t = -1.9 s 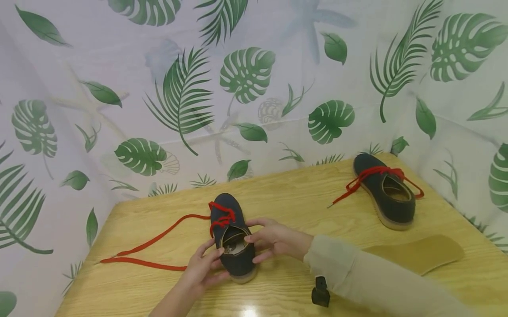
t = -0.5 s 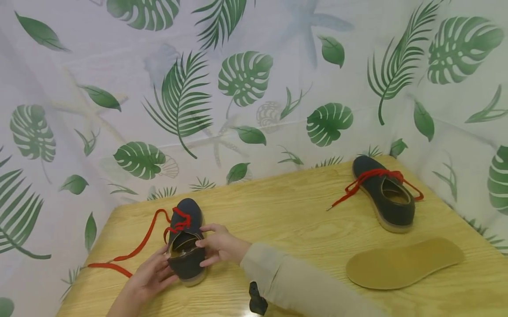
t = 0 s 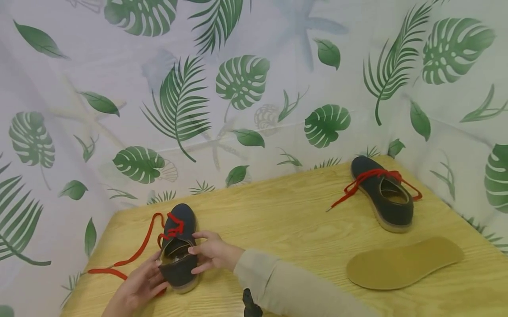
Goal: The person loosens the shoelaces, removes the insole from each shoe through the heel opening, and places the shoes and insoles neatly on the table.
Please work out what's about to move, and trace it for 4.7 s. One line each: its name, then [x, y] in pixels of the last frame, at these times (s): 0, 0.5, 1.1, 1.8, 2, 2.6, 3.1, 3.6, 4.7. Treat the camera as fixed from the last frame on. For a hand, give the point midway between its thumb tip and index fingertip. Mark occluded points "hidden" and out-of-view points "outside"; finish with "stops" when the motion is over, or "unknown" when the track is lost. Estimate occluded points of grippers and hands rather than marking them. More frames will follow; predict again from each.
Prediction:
left hand: [178, 248] [169, 250] [168, 250] [163, 239] [172, 235] [196, 230] [214, 228] [229, 218] [268, 204]
right hand: [203, 236] [194, 238] [201, 237] [211, 217] [216, 212] [232, 208] [252, 202] [272, 194] [319, 184]

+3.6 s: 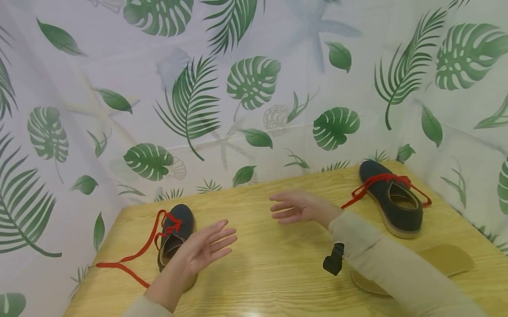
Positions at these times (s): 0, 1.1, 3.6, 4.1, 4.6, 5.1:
navy shoe with red laces: [392, 198] [392, 198] [392, 197] [392, 198] [386, 200] [374, 202]
red shoelace: [383, 179] [383, 179] [382, 179] [382, 180] [376, 182] [364, 184]
left hand: [236, 217] [275, 204] [386, 201] [382, 202] [380, 201] [370, 202]
right hand: [279, 194] [327, 186] unknown

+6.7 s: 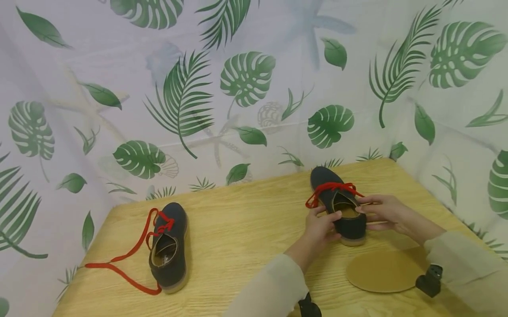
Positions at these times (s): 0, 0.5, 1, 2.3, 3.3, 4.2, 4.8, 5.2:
navy shoe with red laces: [339, 204] [325, 208] [312, 212] [279, 235] [281, 238] [280, 238] [273, 232] [270, 235]
red shoelace: [330, 187] [317, 190] [303, 194] [268, 226] [267, 228] [266, 228] [263, 229] [261, 232]
left hand: [335, 204] [321, 208] [309, 212] [296, 238] [262, 202] [269, 210] [259, 210] [256, 214]
right hand: [354, 201] [340, 204] [328, 206] [303, 221] [322, 232] [317, 238] [313, 218] [310, 221]

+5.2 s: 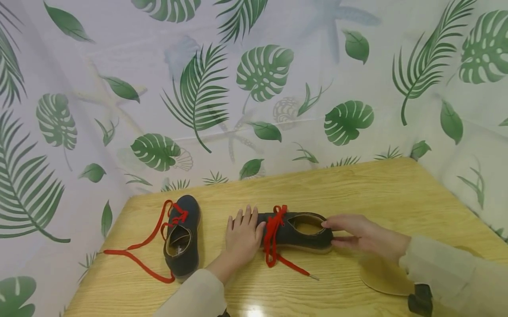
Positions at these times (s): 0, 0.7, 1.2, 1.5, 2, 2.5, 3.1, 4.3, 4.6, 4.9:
navy shoe with red laces: [283, 232] [281, 244] [280, 250] stops
red shoelace: [274, 228] [273, 239] [273, 244] [272, 244] [271, 244] [272, 244] [272, 247] [271, 257] [271, 258] [268, 250]
left hand: [269, 210] [265, 222] [265, 228] [265, 227] [265, 230] [269, 239] [274, 251] [275, 247] [277, 231] [265, 214]
right hand: [324, 219] [327, 230] [327, 235] stops

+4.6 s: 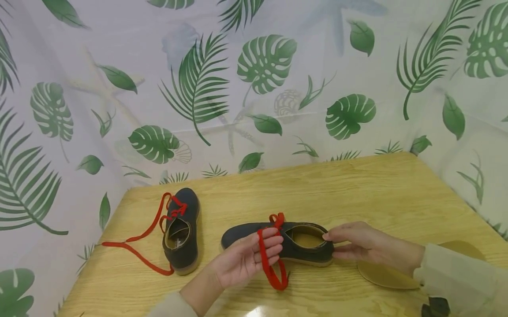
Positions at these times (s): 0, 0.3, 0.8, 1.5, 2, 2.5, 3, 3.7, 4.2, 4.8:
red shoelace: [271, 252] [267, 245] [265, 235] [262, 231] [258, 226] [250, 220] [243, 219] [234, 223] [230, 226] [229, 229]
left hand: [277, 225] [264, 208] [247, 198] [239, 198] [225, 193] [202, 180] [178, 178] [138, 181] [138, 187] unknown

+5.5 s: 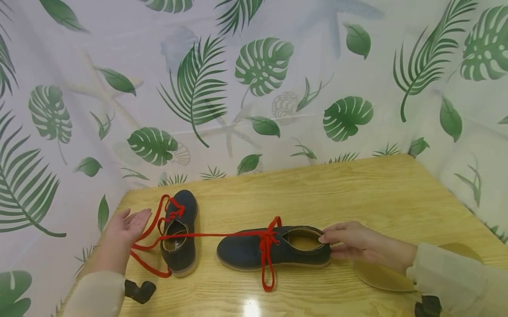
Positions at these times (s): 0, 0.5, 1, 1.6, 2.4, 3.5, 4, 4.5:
red shoelace: [226, 235] [226, 235] [226, 235] [226, 235] [257, 240] [260, 232] [254, 224] [247, 222]
left hand: [152, 205] [187, 195] [222, 196] [261, 214] [278, 226] [263, 203] [243, 187] [224, 177]

